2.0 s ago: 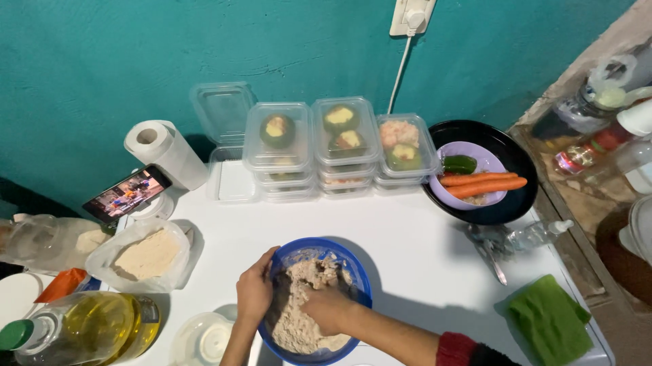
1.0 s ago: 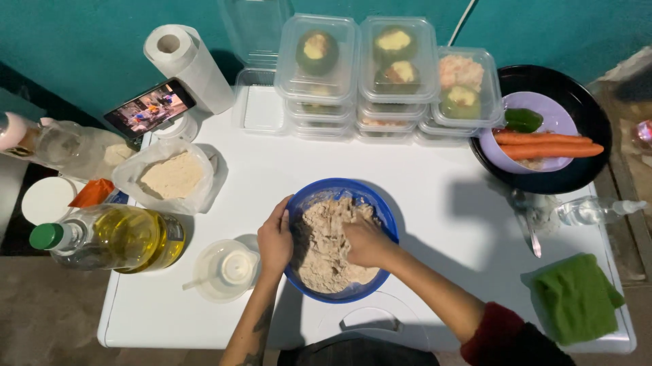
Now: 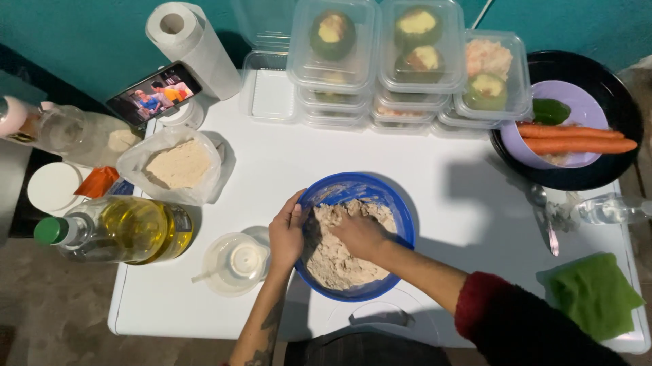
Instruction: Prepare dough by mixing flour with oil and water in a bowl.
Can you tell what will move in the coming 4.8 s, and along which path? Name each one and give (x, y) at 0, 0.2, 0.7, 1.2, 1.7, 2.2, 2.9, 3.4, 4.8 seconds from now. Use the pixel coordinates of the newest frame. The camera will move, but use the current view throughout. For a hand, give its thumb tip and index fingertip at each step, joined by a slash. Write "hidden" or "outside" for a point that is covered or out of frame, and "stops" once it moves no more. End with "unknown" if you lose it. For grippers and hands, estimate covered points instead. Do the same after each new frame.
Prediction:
shaggy flour dough: (344, 248) (345, 249) (345, 242) (344, 241) (352, 237) (346, 244) (345, 246) (341, 242) (339, 242)
left hand: (298, 204)/(304, 192) (297, 204)/(302, 192) (298, 204)/(304, 192) (299, 203)/(304, 190) (298, 205)/(303, 191) (299, 204)/(305, 193) (300, 206)/(304, 195) (252, 238)/(240, 216) (219, 288)/(227, 288)
right hand: (350, 238)/(333, 233) (347, 235)/(334, 228) (372, 263)/(352, 252) (359, 246)/(355, 236) (327, 254)/(322, 229) (362, 251)/(348, 239) (344, 233)/(329, 227) (338, 260)/(348, 223) (346, 232)/(345, 219)

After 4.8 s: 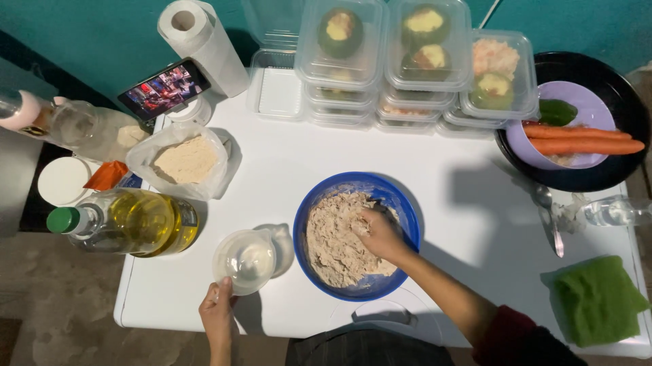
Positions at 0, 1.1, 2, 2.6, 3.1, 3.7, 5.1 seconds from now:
clear plastic measuring jug: (246, 261) (276, 262) (265, 250) (225, 261) (211, 255) stops
left hand: (223, 283)/(231, 283) (245, 261)/(233, 283) (233, 258)/(230, 281) (203, 282)/(218, 283) (187, 283)/(204, 288) (289, 236)/(273, 218) (315, 197)/(323, 185)
right hand: (351, 229)/(350, 216) (360, 237)/(356, 215) (353, 262)/(353, 247) (355, 242)/(342, 239) (345, 235)/(328, 218) (371, 260)/(357, 255) (363, 281)/(347, 267)

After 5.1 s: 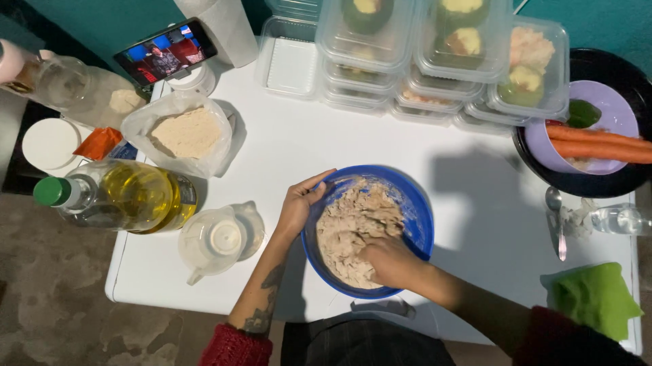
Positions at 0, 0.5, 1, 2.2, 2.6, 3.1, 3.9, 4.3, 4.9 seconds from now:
left hand: (327, 185)/(335, 172) (325, 187)/(332, 175) (311, 206)/(310, 192) (319, 193)/(324, 181) (322, 192)/(328, 182) (320, 192)/(325, 181) (321, 188)/(327, 177) (322, 188)/(329, 178) (331, 190)/(336, 180)
right hand: (369, 273)/(353, 257) (352, 222)/(343, 217) (374, 231)/(366, 203) (357, 222)/(341, 219) (379, 245)/(361, 233) (362, 224)/(349, 217) (345, 245)/(329, 218) (362, 241)/(358, 235) (365, 220)/(352, 215)

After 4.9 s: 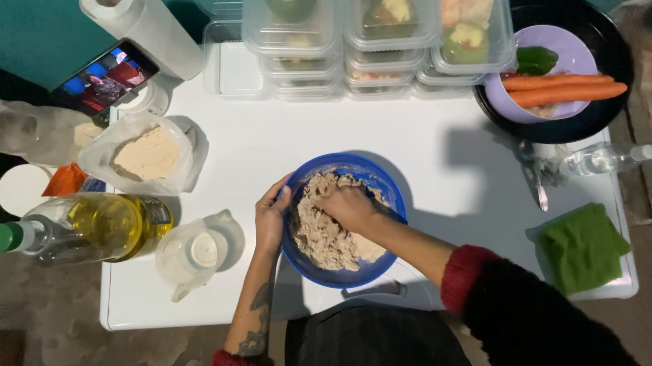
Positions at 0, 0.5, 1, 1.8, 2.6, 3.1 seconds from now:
right hand: (334, 210)/(321, 207) (359, 233)/(345, 211) (316, 248)/(310, 228) (339, 212)/(320, 200) (344, 219)/(323, 206) (356, 224)/(321, 200)

